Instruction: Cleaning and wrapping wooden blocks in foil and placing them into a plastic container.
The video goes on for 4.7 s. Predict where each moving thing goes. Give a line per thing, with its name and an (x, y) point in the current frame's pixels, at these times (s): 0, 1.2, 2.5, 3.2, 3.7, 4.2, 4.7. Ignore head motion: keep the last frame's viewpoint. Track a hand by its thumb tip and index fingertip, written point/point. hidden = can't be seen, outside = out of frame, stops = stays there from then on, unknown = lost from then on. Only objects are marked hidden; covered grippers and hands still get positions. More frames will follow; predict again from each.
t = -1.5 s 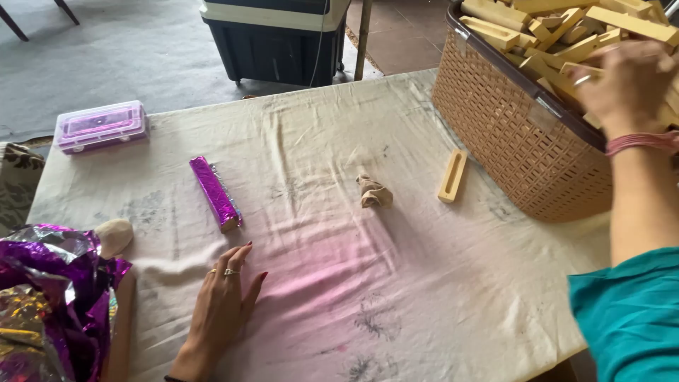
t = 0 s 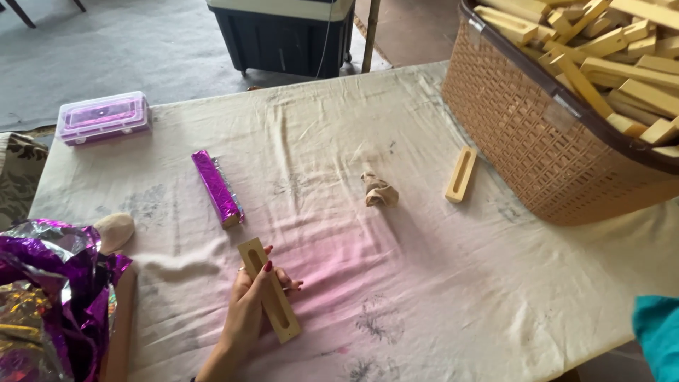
slotted wooden block: (269, 291) (280, 286) (275, 276) (287, 246) (292, 251) (287, 252) (285, 263)
crumpled beige rag: (379, 191) hidden hidden (281, 256) (284, 257) (277, 270) (303, 228)
left hand: (266, 267)/(272, 249) (275, 271)/(277, 248) (272, 273)/(281, 245) (256, 249)/(287, 243) (256, 249)/(291, 266) (257, 252)/(290, 246) (258, 253)/(289, 248)
right hand: (645, 79)/(630, 64) (376, 187)/(369, 173) (292, 288)/(281, 287) (306, 265)/(289, 251) (300, 280)/(273, 276) (303, 270)/(286, 263) (312, 252)/(296, 243)

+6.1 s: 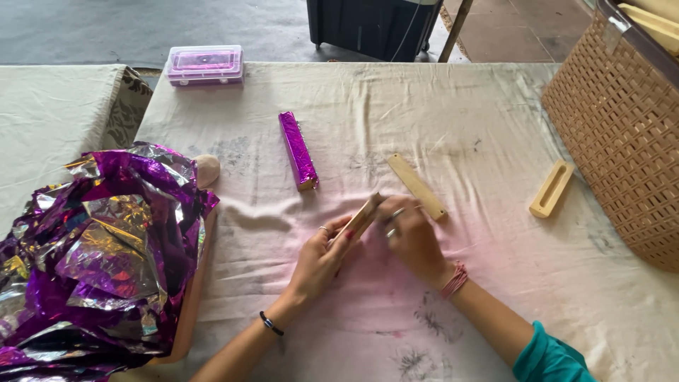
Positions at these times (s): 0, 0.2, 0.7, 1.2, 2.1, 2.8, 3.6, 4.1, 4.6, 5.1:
slotted wooden block: (355, 227) (357, 222) (354, 231) (362, 214) (363, 229) (371, 223) (376, 223) (378, 222) (371, 217) (364, 217)
crumpled beige rag: (384, 206) (388, 194) (375, 202) (354, 217) (391, 197) (345, 233) (372, 224) (344, 235) (352, 214) (367, 205)
left hand: (347, 234)/(352, 220) (351, 253)/(350, 217) (352, 251)/(354, 218) (353, 252)/(356, 222) (350, 252)/(335, 203) (348, 260)/(332, 202) (355, 245)/(353, 226) (350, 250)/(338, 204) (348, 246)/(333, 201) (339, 232)/(334, 203)
right hand: (383, 217)/(382, 211) (384, 215)/(381, 200) (376, 230)/(364, 204) (361, 239)/(351, 224) (389, 218)/(386, 198) (352, 252)/(347, 235) (374, 234)/(368, 221) (365, 259)/(346, 228) (377, 234)/(355, 219) (386, 221)/(369, 203)

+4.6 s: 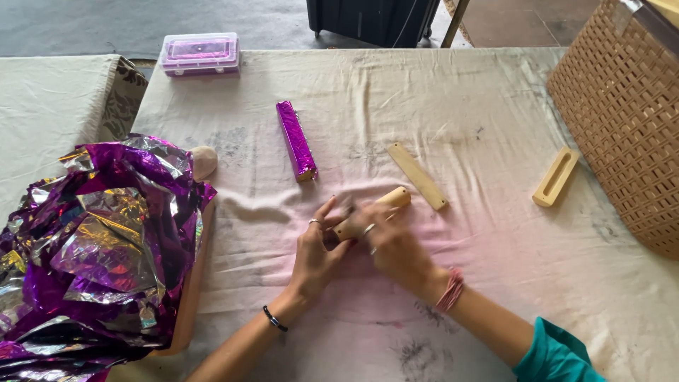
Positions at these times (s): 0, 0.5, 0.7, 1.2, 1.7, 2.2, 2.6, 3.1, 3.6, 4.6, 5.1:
slotted wooden block: (372, 213) (365, 213) (360, 212) (364, 210) (371, 212) (369, 215) (367, 204) (369, 206) (368, 211) (363, 216) (360, 222)
crumpled beige rag: (352, 210) (368, 200) (381, 191) (359, 204) (351, 211) (357, 206) (349, 215) (345, 222) (368, 198) (402, 195) (368, 210)
left hand: (349, 242)/(334, 197) (340, 228)/(334, 199) (336, 227)/(315, 192) (344, 233)/(332, 200) (343, 240)/(336, 204) (344, 234)/(337, 206) (348, 233)/(339, 203) (346, 238)/(341, 204) (353, 242)/(338, 199) (350, 235)/(347, 209) (353, 246)/(357, 217)
right hand: (378, 230)/(356, 215) (388, 217)/(370, 199) (396, 209)/(382, 191) (373, 219)/(360, 207) (373, 227)/(362, 215) (370, 221)/(361, 209) (367, 227)/(352, 217) (373, 228)/(354, 220) (385, 218)/(365, 205) (400, 206)/(397, 182) (380, 218)/(371, 213)

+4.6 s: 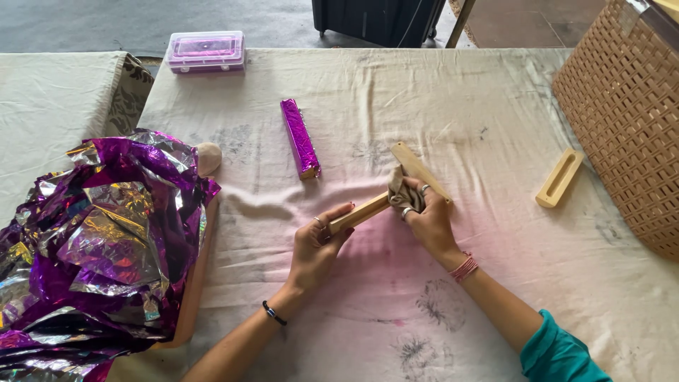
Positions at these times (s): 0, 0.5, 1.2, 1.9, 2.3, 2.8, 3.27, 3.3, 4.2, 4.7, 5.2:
slotted wooden block: (364, 212) (361, 218) (368, 218) (320, 212) (372, 215) (373, 220) (361, 227) (360, 228) (361, 225) (360, 234) (363, 234)
crumpled beige rag: (403, 192) (369, 206) (356, 218) (377, 231) (396, 213) (409, 195) (356, 219) (366, 211) (368, 215) (370, 216) (382, 206)
left hand: (351, 231)/(348, 205) (354, 242)/(358, 214) (350, 244)/(344, 200) (343, 223)/(349, 208) (359, 233)/(365, 209) (354, 233)/(366, 213) (337, 219)/(358, 233) (338, 218)/(359, 229) (348, 224)/(365, 216) (349, 226)/(365, 218) (352, 228)/(365, 218)
right hand: (401, 203)/(399, 180) (381, 214)/(372, 209) (365, 230)/(363, 219) (378, 234)/(369, 217) (408, 197)/(397, 189) (401, 200)/(400, 191) (366, 239)/(359, 224) (370, 227)/(363, 216) (368, 238)/(360, 228) (377, 232)/(370, 218) (387, 223)/(378, 211)

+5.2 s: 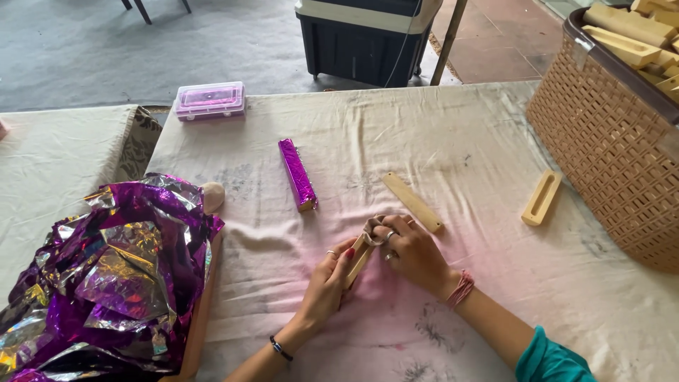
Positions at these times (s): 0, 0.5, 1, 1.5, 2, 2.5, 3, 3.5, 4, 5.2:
slotted wooden block: (359, 258) (361, 255) (360, 255) (354, 234) (353, 247) (354, 252) (351, 252) (356, 250) stops
crumpled beige rag: (376, 230) (370, 238) (362, 245) (403, 207) (369, 220) (368, 219) (369, 223) (371, 225) (377, 228) (367, 232)
left hand: (348, 252)/(361, 243) (348, 253)/(361, 243) (345, 252)/(359, 241) (349, 257)/(349, 231) (344, 257)/(346, 238) (352, 263)/(351, 238) (349, 262)/(347, 244) (347, 262)/(347, 246) (349, 261)/(344, 253) (352, 263)/(343, 241)
right hand: (381, 246)/(371, 235) (374, 254)/(363, 240) (369, 257)/(361, 247) (400, 223)/(397, 213) (376, 246)/(364, 224) (376, 244)/(369, 225) (376, 244)/(369, 224) (375, 245)/(369, 229) (381, 239)/(377, 227) (378, 249)/(369, 235)

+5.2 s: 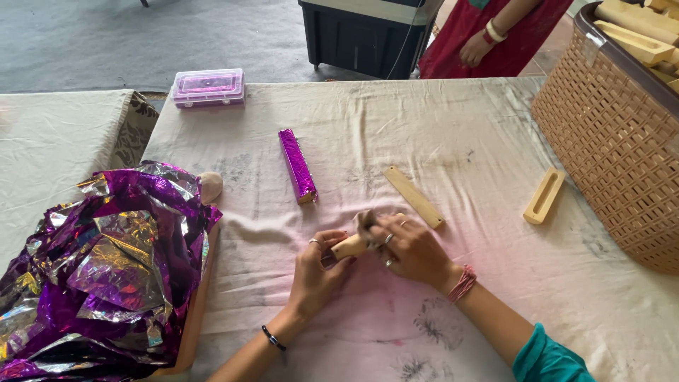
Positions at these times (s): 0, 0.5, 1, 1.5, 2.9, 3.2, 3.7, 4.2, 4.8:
slotted wooden block: (361, 242) (368, 237) (374, 231) (377, 231) (366, 235) (370, 233) (373, 230) (375, 227) (363, 234)
crumpled beige rag: (368, 227) (358, 233) (344, 245) (344, 249) (395, 211) (410, 201) (356, 236) (352, 242) (388, 220)
left hand: (352, 258)/(343, 235) (351, 259)/(339, 229) (349, 261)/(344, 227) (350, 264)/(342, 225) (347, 255)/(339, 226) (350, 260)/(343, 228) (351, 263)/(342, 222) (354, 262)/(344, 226) (341, 249)/(341, 235)
right hand: (379, 244)/(369, 230) (373, 244)/(368, 238) (367, 250)/(356, 240) (369, 259)/(352, 244) (400, 228)/(396, 204) (413, 221)/(407, 197) (378, 250)/(364, 236) (369, 258)/(355, 237) (400, 235)/(390, 218)

